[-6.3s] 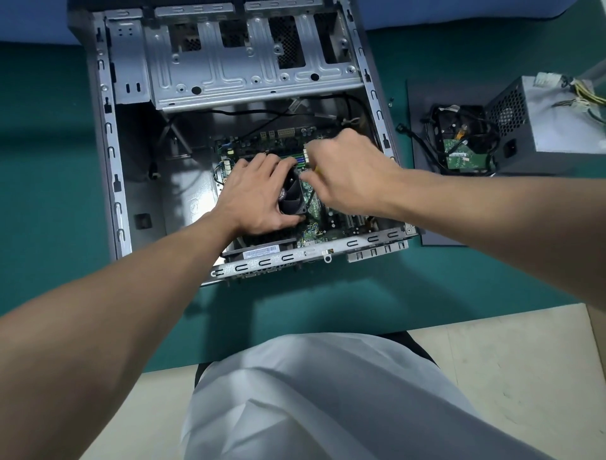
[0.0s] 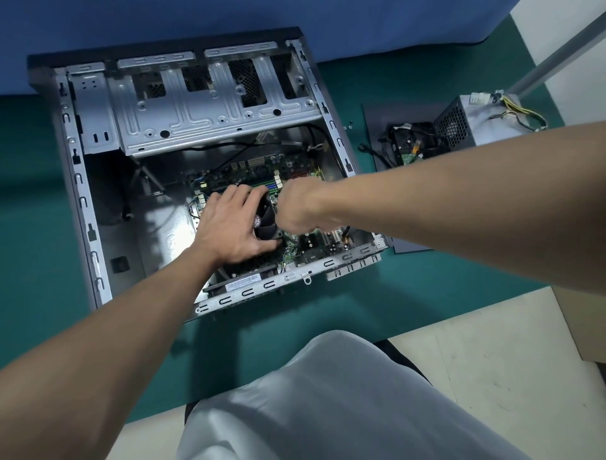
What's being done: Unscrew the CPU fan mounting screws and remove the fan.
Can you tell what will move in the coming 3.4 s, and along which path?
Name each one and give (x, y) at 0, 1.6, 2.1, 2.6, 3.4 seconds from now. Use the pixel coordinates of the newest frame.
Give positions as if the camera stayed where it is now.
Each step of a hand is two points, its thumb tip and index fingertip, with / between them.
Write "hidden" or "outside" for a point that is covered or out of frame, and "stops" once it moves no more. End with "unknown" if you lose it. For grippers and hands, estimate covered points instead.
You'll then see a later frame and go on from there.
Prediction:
yellow-handled screwdriver: hidden hidden hidden (284, 217) (296, 208)

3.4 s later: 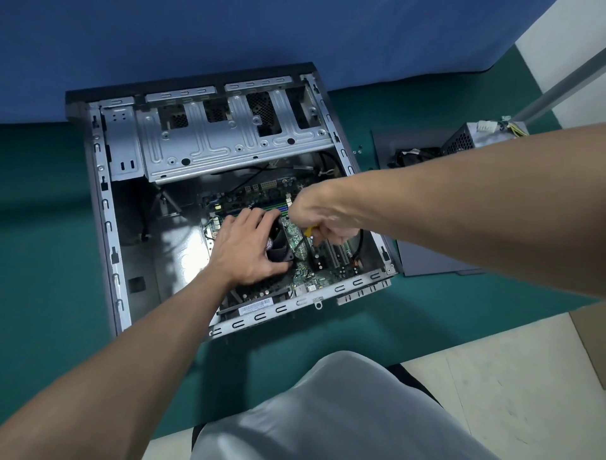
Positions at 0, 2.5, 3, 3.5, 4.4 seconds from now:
yellow-handled screwdriver: (308, 232) hidden (296, 250) (282, 231) (255, 194)
left hand: (293, 262)/(275, 212) (292, 261)/(275, 210) (293, 262)/(276, 207) (294, 261)/(274, 208) (264, 269)/(294, 240)
right hand: (306, 217)/(307, 230) (294, 240)/(297, 238) (301, 233)/(303, 238) (301, 222)/(307, 228) (233, 203)/(240, 205)

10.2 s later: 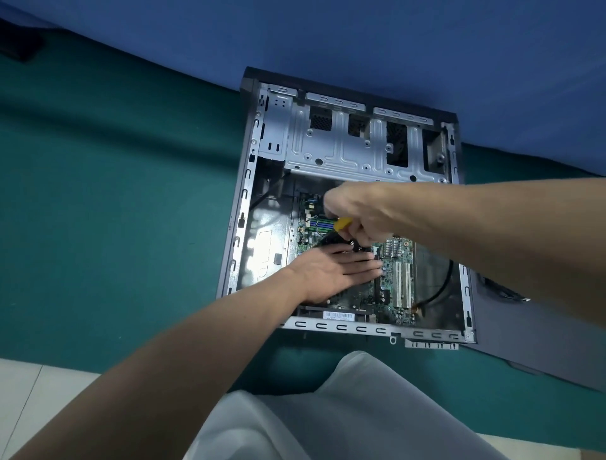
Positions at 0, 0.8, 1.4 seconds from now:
right hand: (330, 211)/(336, 222) (327, 207)/(337, 218) (313, 215)/(336, 214)

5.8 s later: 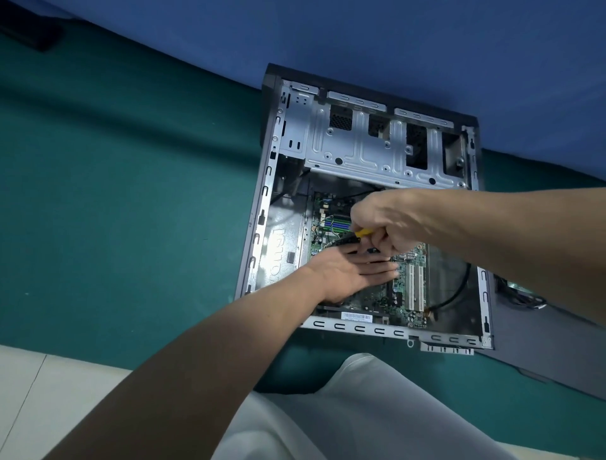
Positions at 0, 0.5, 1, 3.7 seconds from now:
left hand: (366, 276)/(397, 271) (352, 270)/(400, 268) (368, 261)/(393, 274) unknown
right hand: (352, 234)/(361, 246) (338, 218)/(341, 220) (358, 227)/(371, 232) unknown

